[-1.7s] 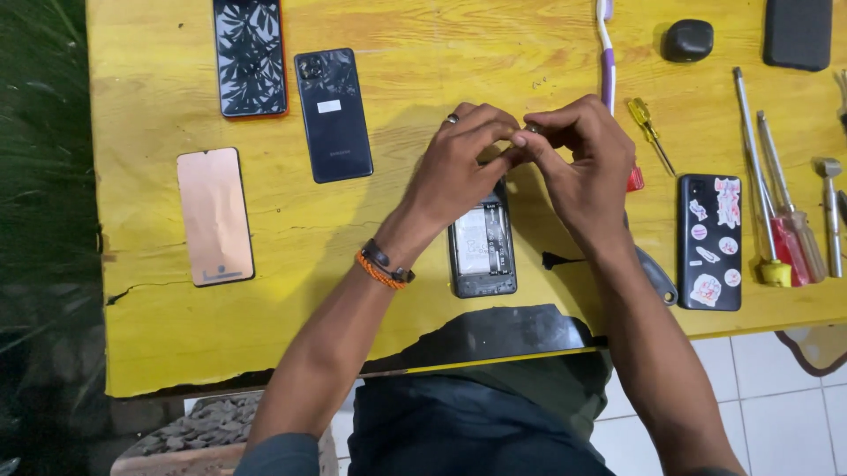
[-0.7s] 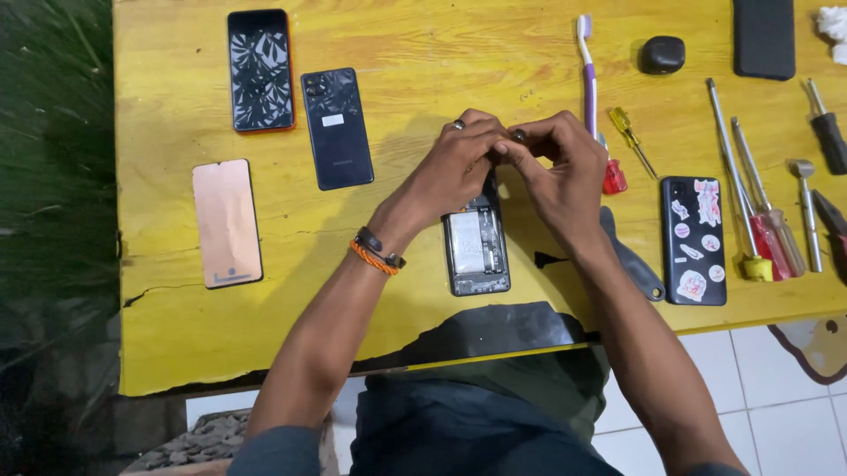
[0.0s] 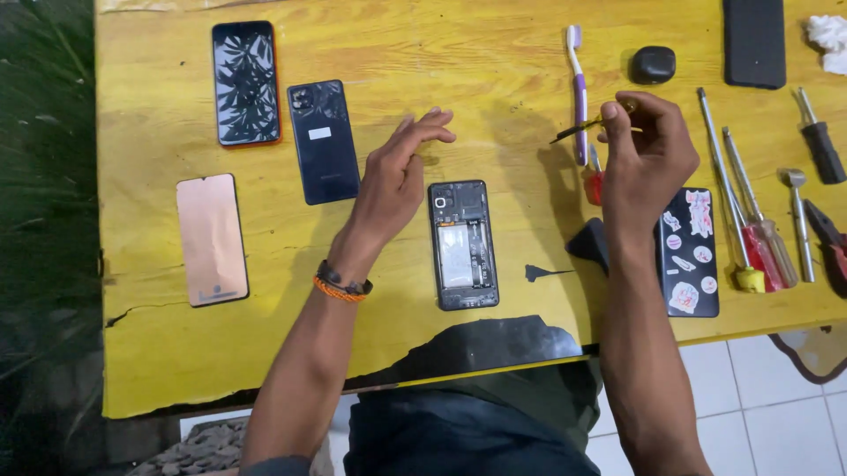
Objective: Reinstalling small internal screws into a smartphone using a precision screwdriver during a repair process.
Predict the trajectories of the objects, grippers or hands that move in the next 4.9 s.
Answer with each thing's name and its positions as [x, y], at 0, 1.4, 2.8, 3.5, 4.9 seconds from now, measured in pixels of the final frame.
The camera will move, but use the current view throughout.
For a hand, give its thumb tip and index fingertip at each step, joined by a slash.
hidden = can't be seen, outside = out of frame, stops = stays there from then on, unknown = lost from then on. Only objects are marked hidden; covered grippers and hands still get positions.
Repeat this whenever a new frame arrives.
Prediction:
yellow-handled precision screwdriver with black shaft: [593, 123] [520, 144] [472, 157] stops
left hand: [409, 158]/[452, 141] [396, 155]/[413, 148] [393, 158]/[407, 160] stops
right hand: [609, 101]/[618, 100] [548, 115]/[555, 117] [488, 130]/[496, 137] stops

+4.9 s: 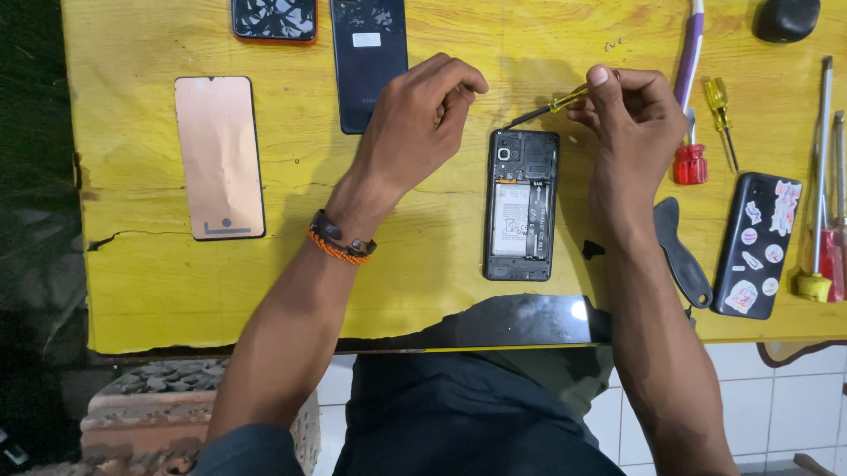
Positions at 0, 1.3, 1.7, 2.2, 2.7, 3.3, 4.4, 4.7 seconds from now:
left hand: [463, 89]/[478, 95] [462, 91]/[478, 95] [464, 92]/[479, 93] [461, 91]/[479, 95] [478, 113]/[495, 111] [475, 114]/[492, 116] stops
right hand: [598, 71]/[597, 84] [592, 76]/[601, 84] [589, 80]/[603, 87] [583, 83]/[601, 90] [584, 82]/[602, 89] [574, 88]/[595, 88] stops

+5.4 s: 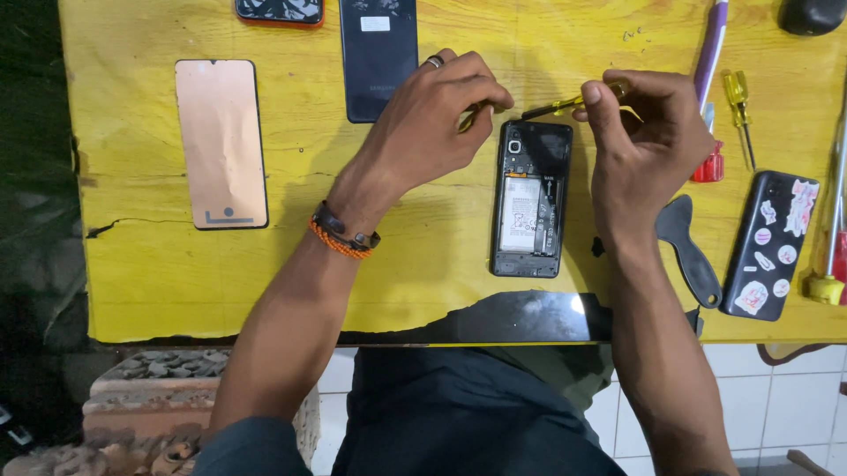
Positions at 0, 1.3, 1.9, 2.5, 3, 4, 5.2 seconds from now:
yellow-handled precision screwdriver with black shaft: [566, 104] [567, 110] [566, 109] [560, 110] [538, 97] [542, 83] [565, 82]
left hand: [490, 105]/[506, 106] [492, 106]/[506, 107] [490, 106]/[505, 107] [491, 107]/[506, 107] [491, 110]/[505, 105] [531, 101]/[537, 97] [545, 107]/[540, 85]
right hand: [592, 79]/[613, 83] [593, 85]/[615, 89] [589, 83]/[612, 88] [577, 89]/[601, 89] [537, 71]/[569, 69] [534, 84]/[533, 56] [534, 83]/[570, 78]

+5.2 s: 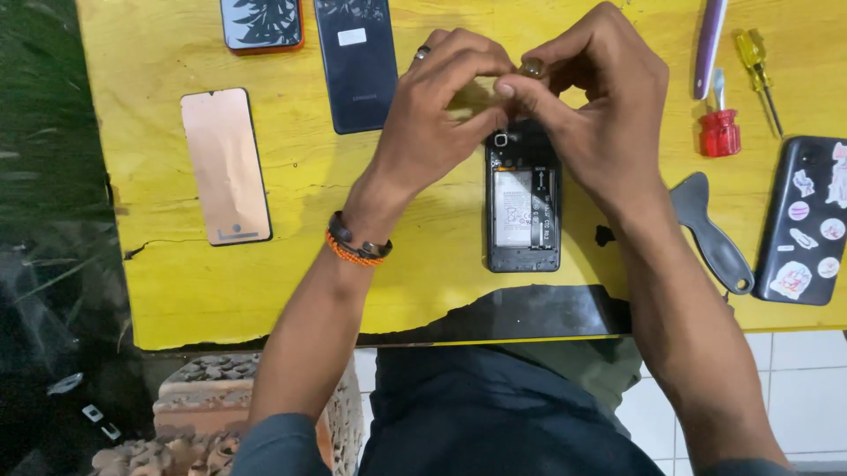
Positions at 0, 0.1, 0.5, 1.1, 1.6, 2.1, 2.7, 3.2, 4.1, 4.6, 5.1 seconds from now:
left hand: [520, 98]/[512, 76] [512, 93]/[508, 80] [515, 98]/[510, 81] [510, 93]/[511, 83] [515, 99]/[525, 84] [512, 93]/[515, 78] [507, 91]/[518, 74] [508, 92]/[512, 82] [521, 100]/[526, 76] [502, 90]/[528, 82] [487, 93]/[514, 80]
right hand: [497, 76]/[534, 66] [488, 79]/[529, 65] [494, 76]/[533, 68] [498, 82]/[516, 52] [499, 85]/[511, 57] [503, 84]/[520, 53] [500, 79]/[523, 60] [493, 78]/[518, 60] [509, 77]/[517, 57] [498, 79]/[536, 69] [495, 80]/[514, 69]

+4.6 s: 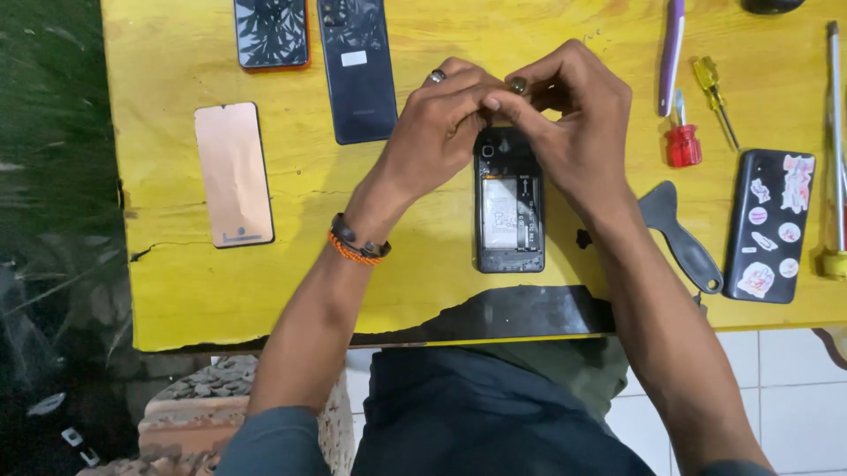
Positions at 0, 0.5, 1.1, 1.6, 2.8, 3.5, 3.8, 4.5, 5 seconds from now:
yellow-handled precision screwdriver with black shaft: [516, 89] [508, 90] [546, 77] [644, 36] [537, 134] [529, 137] stops
left hand: [488, 107]/[511, 100] [475, 110]/[499, 99] [485, 100]/[504, 72] [437, 105]/[493, 66] [458, 93]/[481, 84] [458, 93]/[479, 92] [459, 93]/[480, 93] [470, 126]/[489, 114] [468, 133]/[489, 123]
right hand: [484, 97]/[517, 89] [482, 98]/[498, 88] [560, 51]/[565, 37] outside/[672, 2] [567, 92]/[569, 102] [552, 97]/[556, 111] stops

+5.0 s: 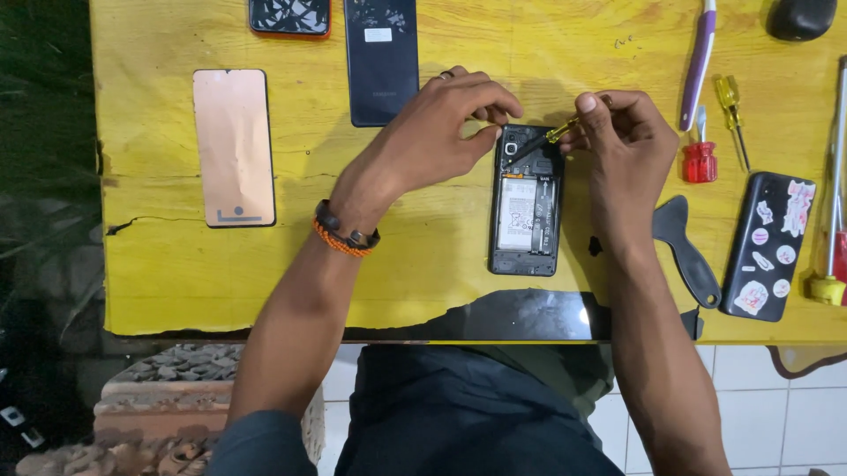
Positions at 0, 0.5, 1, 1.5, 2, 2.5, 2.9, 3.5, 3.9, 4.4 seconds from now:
yellow-handled precision screwdriver with black shaft: [553, 135] [551, 137] [552, 139] [552, 139] [552, 138] [571, 139] [558, 147] [554, 146] stops
left hand: [495, 126]/[519, 117] [496, 129]/[517, 119] [494, 128]/[516, 119] [494, 134]/[514, 123] [507, 166]/[525, 121] [508, 168]/[525, 124] [505, 160]/[520, 127] [502, 159]/[520, 127] [504, 146]/[523, 115] [528, 152]/[526, 153]
right hand: [582, 95]/[583, 108] [577, 98]/[582, 111] [579, 101]/[587, 114] [576, 104]/[584, 113] [578, 104]/[586, 112] [611, 101]/[617, 110] [577, 116]/[590, 120] [571, 113]/[583, 118] [520, 141]/[554, 132] [512, 150]/[560, 136]

